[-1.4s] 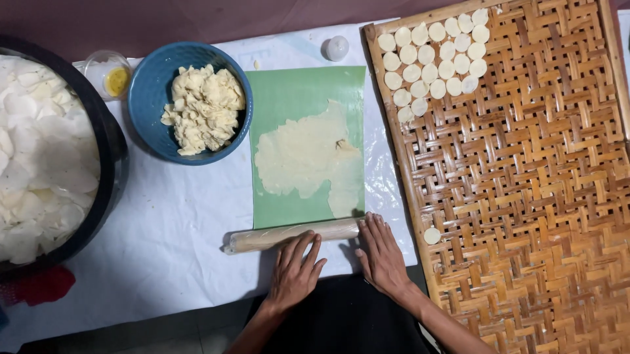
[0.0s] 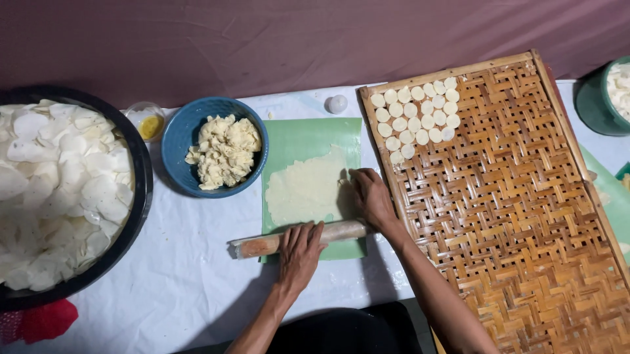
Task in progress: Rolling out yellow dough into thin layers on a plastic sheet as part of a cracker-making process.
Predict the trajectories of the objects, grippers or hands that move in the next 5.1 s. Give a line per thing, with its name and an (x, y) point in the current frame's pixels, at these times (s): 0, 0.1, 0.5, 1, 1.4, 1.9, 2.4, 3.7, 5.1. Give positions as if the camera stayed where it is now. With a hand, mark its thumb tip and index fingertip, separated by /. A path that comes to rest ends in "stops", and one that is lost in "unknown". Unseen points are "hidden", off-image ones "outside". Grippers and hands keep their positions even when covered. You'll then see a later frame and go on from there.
plastic-wrapped wooden rolling pin: (301, 239) (300, 220) (322, 178) (312, 195) (309, 221) (310, 209) (316, 184) (319, 184) (302, 223)
small piece of yellow dough: (344, 181) (349, 182) (349, 182) (349, 182) (349, 182) (349, 182) (357, 191) (350, 196) hidden
left hand: (325, 244)/(322, 222) (324, 225)/(322, 205) (344, 189)/(346, 172) (340, 201)/(341, 185) (352, 246)/(340, 213) (337, 215)/(336, 193) (334, 187)/(329, 169) (324, 192)/(342, 171) (324, 220)/(313, 203)
right hand: (353, 189)/(352, 172) (363, 175)/(361, 168) (375, 168)/(380, 175) (365, 161)/(368, 152) (358, 215)/(371, 189) (378, 185)/(377, 170) (362, 210)/(363, 192) (357, 202)/(353, 194) (341, 173)/(346, 155)

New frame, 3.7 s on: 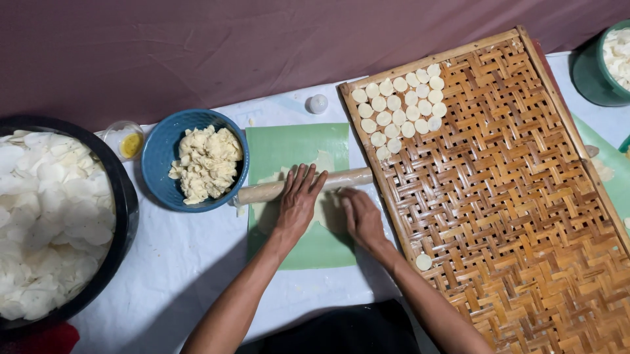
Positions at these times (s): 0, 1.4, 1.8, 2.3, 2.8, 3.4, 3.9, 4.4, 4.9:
plastic-wrapped wooden rolling pin: (304, 186) (290, 225) (287, 223) (291, 217) (286, 217) (294, 200) (288, 212) (292, 221) (295, 229)
green plastic sheet: (300, 196) (300, 196) (300, 196) (300, 196) (300, 196) (291, 209) (297, 205) (294, 197) (294, 197)
left hand: (311, 193)/(326, 171) (311, 221)/(299, 205) (311, 221)/(301, 204) (305, 204)/(292, 183) (304, 219)/(298, 200) (306, 206)/(297, 190) (306, 193)/(294, 178) (315, 216)/(303, 193) (321, 235)/(307, 211)
right hand: (344, 201)/(340, 194) (327, 173)/(331, 154) (329, 172)/(334, 151) (343, 189)/(348, 164) (339, 195)/(349, 170) (348, 224)/(338, 202) (322, 163)/(330, 140) (338, 194)/(344, 169) (350, 217)/(351, 192)

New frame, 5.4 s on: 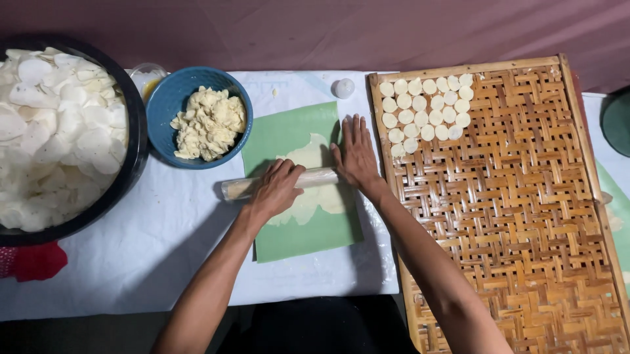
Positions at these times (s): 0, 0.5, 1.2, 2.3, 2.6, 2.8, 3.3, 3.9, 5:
plastic-wrapped wooden rolling pin: (286, 183) (286, 200) (279, 215) (279, 195) (282, 198) (279, 205) (264, 204) (261, 197) (261, 197)
left hand: (300, 190)/(300, 174) (304, 206)/(293, 181) (305, 234)/(295, 207) (299, 201)/(287, 177) (292, 174)/(277, 153) (295, 199)/(278, 176) (279, 212)/(255, 188) (208, 174)/(185, 160) (220, 146)/(210, 118)
right hand: (328, 143)/(343, 120) (336, 192)/(351, 167) (339, 225)/(347, 198) (326, 187)/(341, 159) (330, 189)/(341, 162) (331, 210)/(342, 183) (224, 150)/(227, 131) (211, 130)/(202, 119) (223, 131)/(223, 123)

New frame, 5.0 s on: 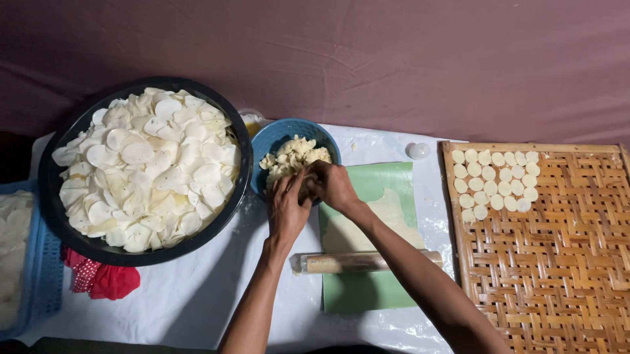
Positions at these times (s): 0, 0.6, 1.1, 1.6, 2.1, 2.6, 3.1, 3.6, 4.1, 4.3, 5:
plastic-wrapped wooden rolling pin: (369, 262) (371, 263) (371, 239) (379, 257) (375, 259) (379, 271) (374, 269) (381, 288) (378, 273) (382, 282) (390, 266)
small piece of yellow dough: (308, 182) (396, 211) (414, 252) (388, 266) (390, 284) stops
left hand: (307, 197)/(304, 171) (354, 259)/(352, 235) (347, 258)/(336, 240) (358, 262)/(358, 245) (357, 260)/(370, 243) (370, 267)/(363, 242) (366, 272)/(359, 253) (366, 303)/(363, 274) (371, 263)/(357, 237) (370, 285)/(361, 259) (368, 240)/(349, 215)
right hand: (309, 183)/(309, 175) (389, 215)/(390, 205) (407, 255)/(412, 247) (383, 271)/(383, 263) (410, 225)/(412, 218) (399, 252)/(411, 229) (394, 250)/(405, 225) (404, 296)/(414, 270) (398, 259)/(409, 236) (400, 282)/(412, 258) (392, 238)/(399, 214)

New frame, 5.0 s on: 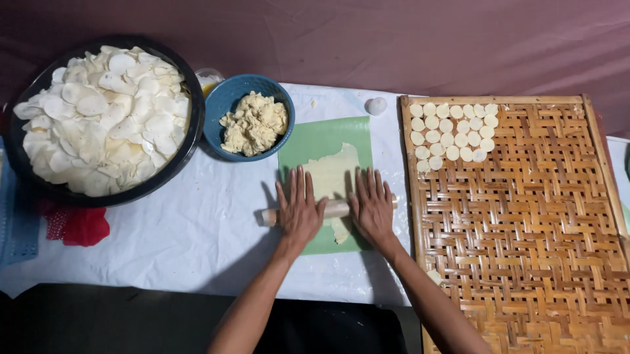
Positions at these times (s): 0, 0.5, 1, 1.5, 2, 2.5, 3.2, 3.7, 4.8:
plastic-wrapped wooden rolling pin: (331, 209) (337, 231) (340, 250) (332, 232) (329, 234) (323, 216) (311, 215) (324, 215) (326, 217)
small piece of yellow dough: hidden hidden hidden hidden hidden hidden (262, 119) (271, 132) (338, 160)
left hand: (327, 197)/(308, 173) (331, 244)/(318, 221) (332, 266)/(322, 246) (326, 231)/(301, 208) (326, 231)/(299, 204) (323, 198)/(293, 177) (316, 203)/(294, 187) (317, 202)/(299, 188) (318, 204)/(303, 190)
right hand: (349, 194)/(356, 171) (358, 238)/(365, 213) (363, 251)/(364, 229) (346, 218)/(352, 193) (344, 222)/(353, 196) (320, 185)/(332, 161) (265, 128)/(261, 113) (281, 139)/(268, 128) (348, 152)/(342, 158)

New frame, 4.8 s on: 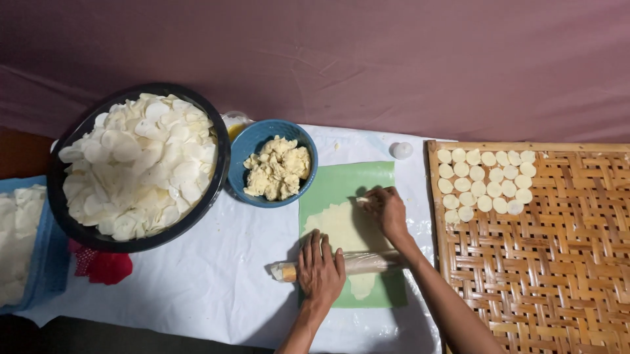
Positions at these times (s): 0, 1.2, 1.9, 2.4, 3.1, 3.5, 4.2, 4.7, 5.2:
plastic-wrapped wooden rolling pin: (346, 265) (328, 269) (322, 229) (309, 237) (325, 226) (349, 211) (361, 208) stops
green plastic sheet: (350, 233) (350, 233) (338, 248) (358, 247) (368, 266) (369, 275) stops
thin rolled layer of yellow dough: (349, 237) (349, 237) (346, 256) (360, 256) (367, 275) (367, 282) stops
small piece of yellow dough: (362, 201) (365, 190) (372, 205) (378, 195) (384, 211) (375, 209) (379, 214) (381, 217) (380, 222)
left hand: (340, 250)/(324, 235) (329, 283)/(318, 263) (329, 242)/(313, 236) (324, 240)/(303, 237) (336, 234)/(319, 228) (356, 224)/(342, 214) (364, 221)/(362, 201) (358, 212)/(370, 196) (362, 220)/(374, 196)
right hand: (373, 195)/(366, 200) (388, 186)/(377, 172) (397, 204)/(390, 195) (400, 188)/(392, 181) (387, 219)/(388, 208) (379, 218)/(376, 210) (380, 222)/(378, 217) (381, 229)/(380, 223) (398, 185)/(408, 167)

